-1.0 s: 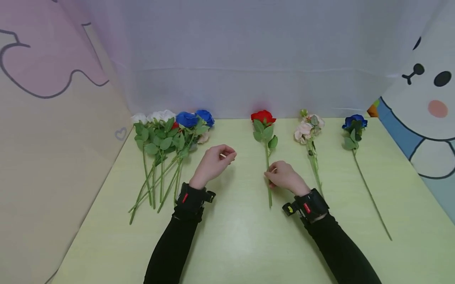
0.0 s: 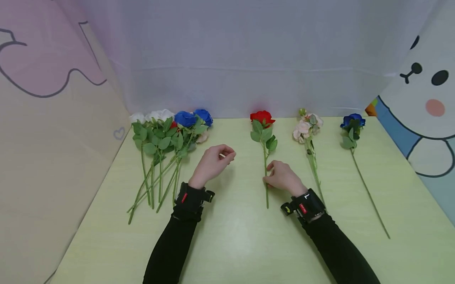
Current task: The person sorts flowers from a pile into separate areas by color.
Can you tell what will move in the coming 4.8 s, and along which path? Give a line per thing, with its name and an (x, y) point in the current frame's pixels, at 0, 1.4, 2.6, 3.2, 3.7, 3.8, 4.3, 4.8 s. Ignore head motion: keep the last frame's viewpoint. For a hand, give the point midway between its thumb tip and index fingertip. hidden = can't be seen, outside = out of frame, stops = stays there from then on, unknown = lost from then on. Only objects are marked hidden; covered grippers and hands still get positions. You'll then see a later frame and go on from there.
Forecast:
blue rose: (181, 151) (181, 151) (178, 158) (175, 157) (173, 157) (173, 157) (170, 155) (161, 151)
blue rose: (187, 146) (187, 146) (187, 146) (187, 146) (185, 146) (184, 146) (181, 144) (171, 137)
left hand: (235, 154) (220, 156) (174, 166) (174, 168) (171, 168) (171, 168) (171, 167) (162, 163)
right hand: (265, 175) (256, 154) (223, 160) (220, 163) stops

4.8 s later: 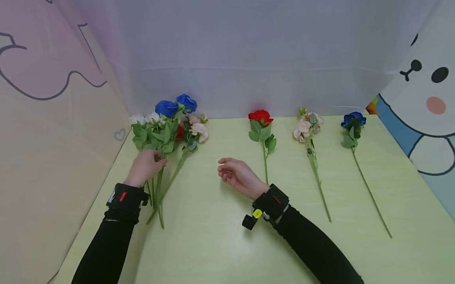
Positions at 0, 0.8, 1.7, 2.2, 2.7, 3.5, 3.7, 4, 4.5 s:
blue rose: (161, 151) (154, 156) (177, 138) (205, 135) (214, 134) (222, 135) (223, 136) (227, 138) (229, 139)
blue rose: (171, 137) (166, 146) stops
left hand: (163, 164) (154, 166) (183, 147) (209, 145) (218, 143) (226, 146) (228, 146) (231, 147) (232, 147)
right hand: (220, 164) (221, 165) (236, 159) (243, 159) (240, 163) (230, 175) (227, 179) (227, 181) (228, 182)

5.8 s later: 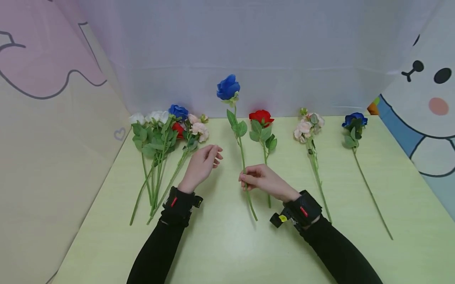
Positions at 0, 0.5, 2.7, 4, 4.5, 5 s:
blue rose: (240, 140) (264, 138) (354, 155) hidden hidden (363, 161)
left hand: (220, 149) (214, 148) (211, 152) stops
right hand: (240, 180) (267, 175) (371, 179) unknown

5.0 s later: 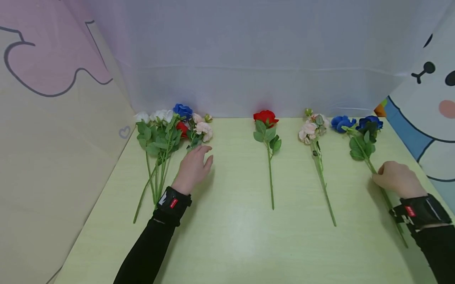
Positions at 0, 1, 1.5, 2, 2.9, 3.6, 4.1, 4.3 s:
pale pink flower sprig: (190, 151) (190, 151) (190, 151) (190, 151) (188, 155) (194, 157) (198, 158) (200, 158)
left hand: (211, 153) (189, 144) (183, 151) (182, 155) (185, 163) (189, 167) (196, 170) (199, 170)
right hand: (378, 178) (323, 147) (282, 142) (257, 151) (244, 159) stops

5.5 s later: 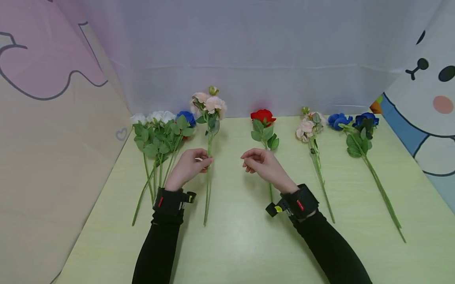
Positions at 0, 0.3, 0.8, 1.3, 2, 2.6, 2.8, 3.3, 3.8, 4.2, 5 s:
pale pink flower sprig: (210, 144) (212, 140) (211, 136) (211, 135) (214, 137) (221, 142) (221, 141) (224, 143) (231, 145) (250, 144) (312, 140)
left hand: (212, 160) (214, 156) (216, 153) (217, 152) (221, 154) (224, 157) (225, 157) (226, 157) (223, 151) (215, 151) (210, 152)
right hand: (242, 160) (240, 162) (233, 169) (224, 180) (221, 183) (219, 185) (220, 185) (221, 185) (227, 184) (247, 181) (311, 176)

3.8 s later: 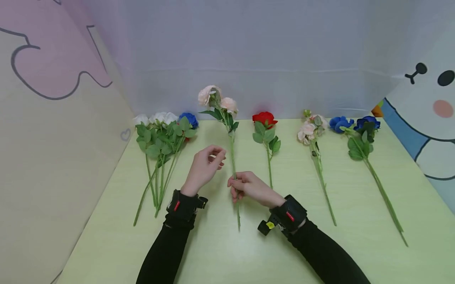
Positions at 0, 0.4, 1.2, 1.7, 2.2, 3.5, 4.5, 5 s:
pale pink flower sprig: (232, 146) (252, 145) (313, 142) (324, 146) (314, 154) stops
left hand: (225, 152) (216, 152) (212, 153) (214, 154) (214, 156) stops
right hand: (229, 185) (248, 182) (312, 178) (325, 181) (322, 185) (320, 178) (322, 183) (319, 183)

